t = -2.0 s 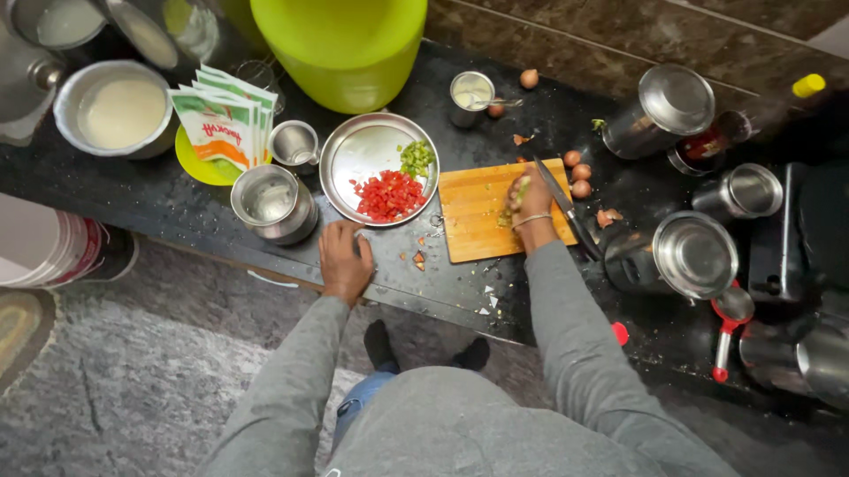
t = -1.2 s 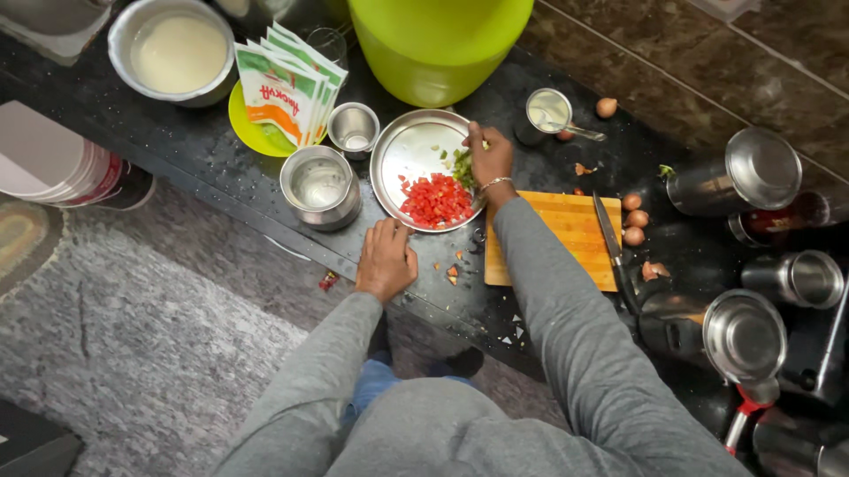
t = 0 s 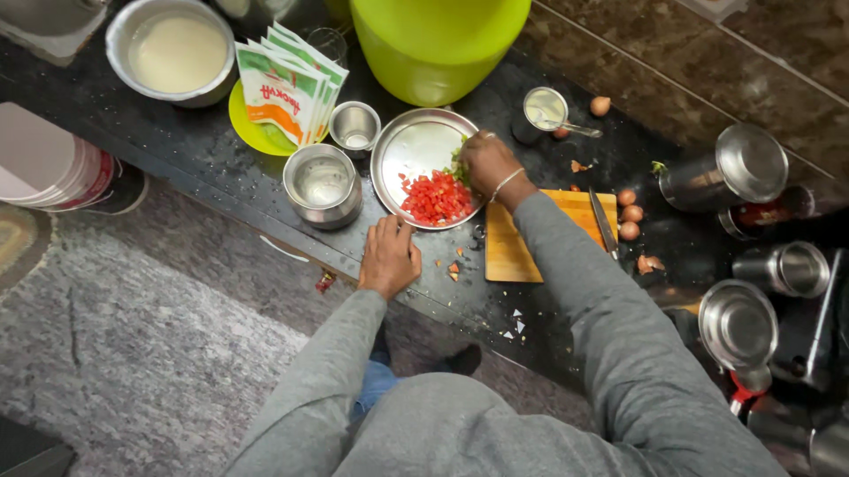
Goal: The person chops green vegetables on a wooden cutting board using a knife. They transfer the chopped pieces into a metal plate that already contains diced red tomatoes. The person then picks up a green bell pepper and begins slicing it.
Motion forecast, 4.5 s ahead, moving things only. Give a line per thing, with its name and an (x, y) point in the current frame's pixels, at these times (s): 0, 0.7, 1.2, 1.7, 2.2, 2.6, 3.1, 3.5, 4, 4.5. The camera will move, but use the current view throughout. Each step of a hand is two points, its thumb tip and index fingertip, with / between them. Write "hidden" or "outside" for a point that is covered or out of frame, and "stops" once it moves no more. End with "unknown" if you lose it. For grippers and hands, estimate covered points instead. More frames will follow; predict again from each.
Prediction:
pinch of small green vegetable bits: hidden (553, 243) (549, 243) (545, 243) (540, 243) (536, 253) (517, 211) (503, 179) (491, 153) hidden
right hand: (470, 163)/(463, 160) (570, 254)/(573, 245) (532, 208)/(533, 203) (512, 247)/(517, 242) (548, 245)/(550, 230) (536, 266)/(527, 252) (532, 262)/(527, 250) (501, 175)/(501, 168) (497, 149)/(495, 140) (503, 149)/(499, 138)

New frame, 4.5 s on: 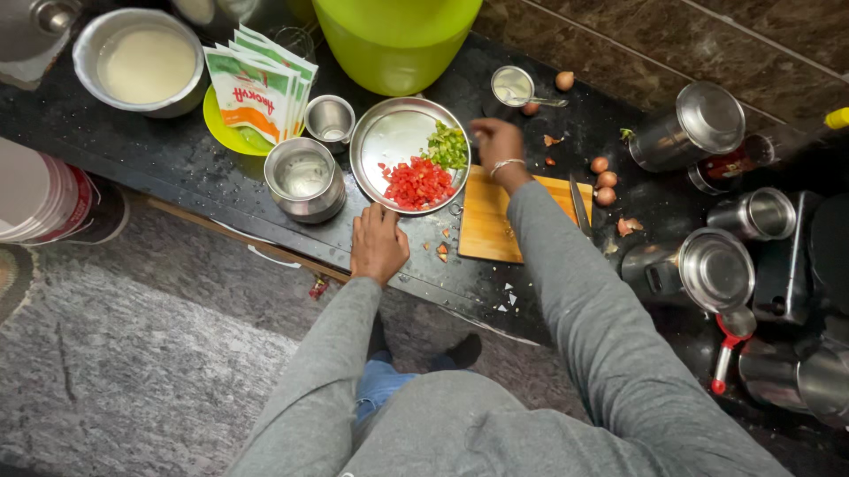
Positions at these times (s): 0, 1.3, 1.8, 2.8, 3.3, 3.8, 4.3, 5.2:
black-handled kitchen knife: (584, 225) (584, 225) (584, 225) (613, 291) (606, 294) (700, 292) (743, 309) (779, 321)
green bell pepper: hidden hidden hidden (482, 4) (472, 11) (553, 214) (548, 216) (541, 209)
left hand: (396, 231)/(395, 215) (405, 232)/(403, 220) (404, 234)/(403, 221) (482, 133)/(466, 122) (476, 31)/outside (553, 227)/(552, 199) (552, 226)/(548, 195) (537, 232)/(538, 196)
right hand: (478, 133)/(474, 124) (513, 240)/(518, 230) (512, 219)/(511, 218) (585, 285)/(597, 278) (571, 307)/(584, 290) (607, 285)/(615, 284) (589, 289)/(604, 275) (606, 288)/(597, 268)

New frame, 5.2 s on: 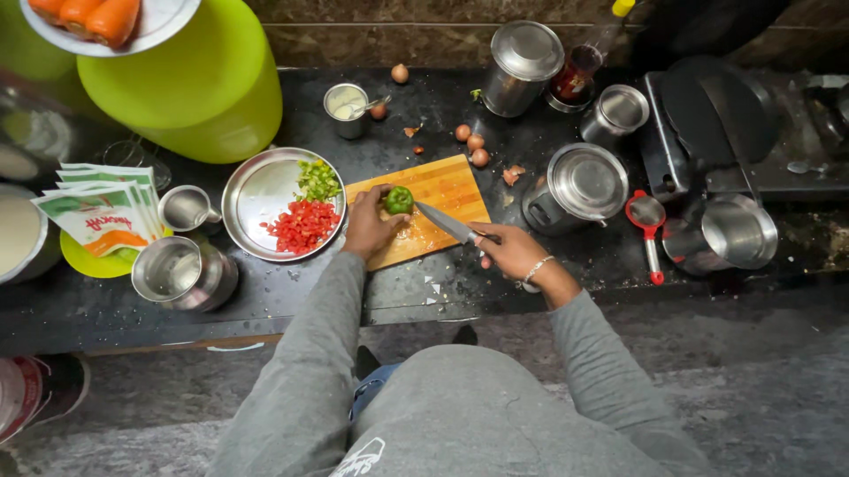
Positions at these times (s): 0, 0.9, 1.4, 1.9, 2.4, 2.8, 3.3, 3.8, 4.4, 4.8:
black-handled kitchen knife: (463, 232) (457, 221) (459, 221) (458, 217) (450, 214) (442, 216) (449, 211) (435, 224) (433, 225) (456, 214)
left hand: (408, 221)/(391, 189) (407, 220)/(389, 191) (407, 218)/(390, 190) (407, 218)/(390, 188) (407, 218)/(385, 193) (405, 214)/(382, 196) (405, 212)/(393, 171) (404, 207)/(393, 180) (409, 208)/(392, 184) (413, 202)/(397, 174)
right hand: (476, 241)/(466, 226) (468, 226)/(463, 214) (467, 224)/(460, 214) (468, 217)/(459, 208) (468, 212)/(450, 210) (458, 215)/(440, 212) (462, 212)/(447, 204) (443, 227)/(432, 216) (448, 231)/(434, 224) (466, 230)/(462, 221)

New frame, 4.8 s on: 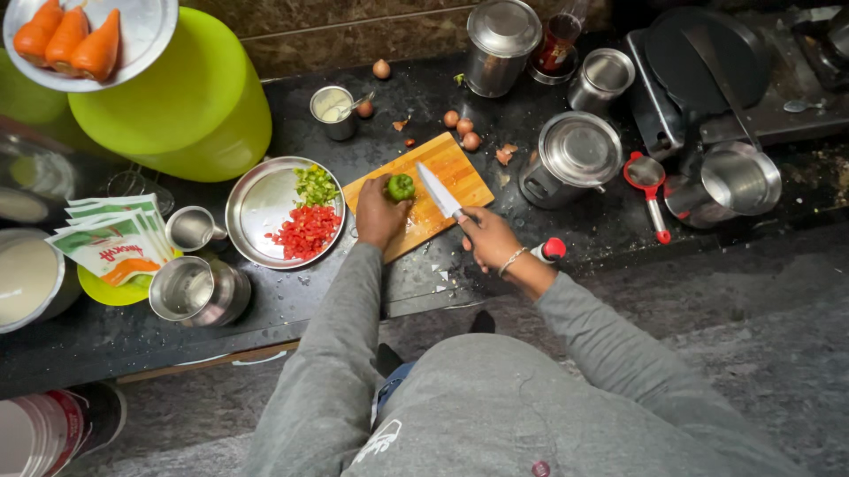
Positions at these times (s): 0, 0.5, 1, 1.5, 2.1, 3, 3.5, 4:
black-handled kitchen knife: (451, 207) (440, 199) (428, 198) (427, 206) (441, 214) (462, 207) (476, 209) (471, 206)
green bell pepper: (401, 188) (412, 193) (414, 194) (415, 198) (401, 203) (389, 201) (386, 195) (386, 195)
left hand: (409, 201)/(389, 176) (418, 205)/(404, 182) (420, 208)/(408, 185) (420, 208)/(407, 187) (403, 217)/(392, 195) (402, 211)/(385, 189) (419, 180)/(417, 180) (374, 142)/(366, 126)
right hand: (463, 221)/(458, 212) (444, 224)/(452, 207) (431, 220)/(440, 205) (431, 229)/(437, 223) (450, 240)/(457, 230) (467, 233)/(475, 223) (480, 233)/(486, 225) (477, 233)/(484, 224)

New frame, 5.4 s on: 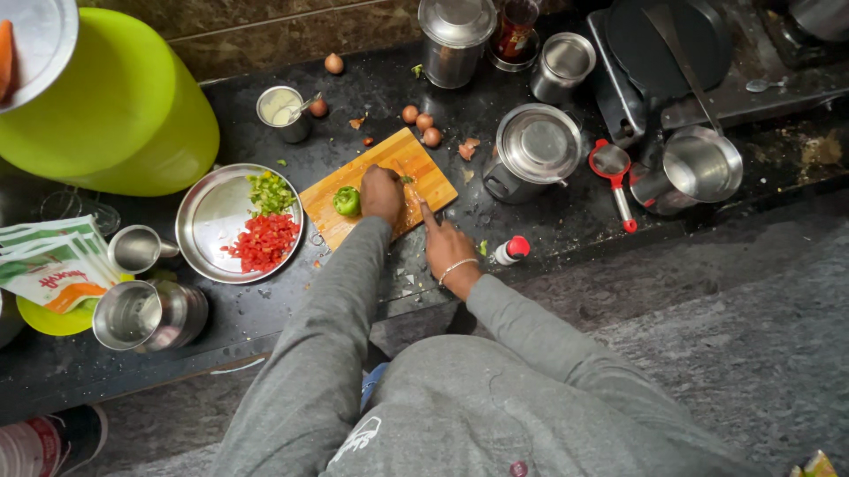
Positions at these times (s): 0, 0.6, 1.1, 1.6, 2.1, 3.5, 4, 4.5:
black-handled kitchen knife: (422, 205) (419, 210) (428, 215) (424, 224) (422, 223) (415, 221) (406, 235) (420, 241)
green bell pepper: (348, 201) (348, 201) (348, 201) (348, 201) (348, 201) (335, 216) (352, 213) (358, 215)
left hand: (398, 180)/(396, 178) (397, 190)/(395, 186) (391, 200)/(393, 199) (391, 203)/(393, 198) (392, 206)/(393, 203) (353, 221)/(316, 206) (367, 225)/(345, 203) (368, 225)/(349, 204)
right hand: (428, 232)/(425, 199) (428, 237)/(423, 205) (441, 247)/(435, 217) (443, 261)/(432, 229) (433, 250)/(423, 217) (425, 244)/(419, 215) (422, 256)/(415, 229) (436, 246)/(420, 231)

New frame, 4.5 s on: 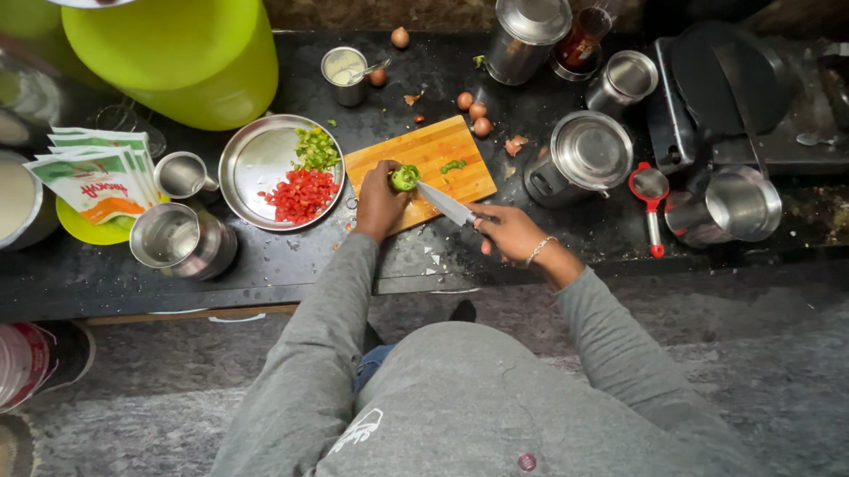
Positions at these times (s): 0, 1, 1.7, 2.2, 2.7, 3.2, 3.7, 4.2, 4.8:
black-handled kitchen knife: (462, 215) (447, 212) (450, 200) (454, 192) (448, 181) (431, 182) (442, 183) (453, 174) (462, 167)
green bell pepper: (405, 178) (408, 174) (414, 165) (401, 145) (395, 125) (388, 125) (394, 129) (397, 121) (413, 109)
left hand: (409, 192)/(396, 167) (408, 193)/(401, 163) (413, 187)/(400, 159) (416, 162)/(407, 135) (408, 137)/(394, 114) (402, 127)/(383, 109) (408, 138)/(388, 115) (416, 145)/(411, 118) (426, 124)/(421, 85)
right hand: (477, 222)/(463, 205) (463, 218)/(450, 201) (466, 215)/(454, 196) (471, 206)/(457, 185) (469, 194)/(449, 173) (453, 199)/(438, 173) (463, 199)/(446, 178) (473, 186)/(451, 166) (483, 184)/(462, 164)

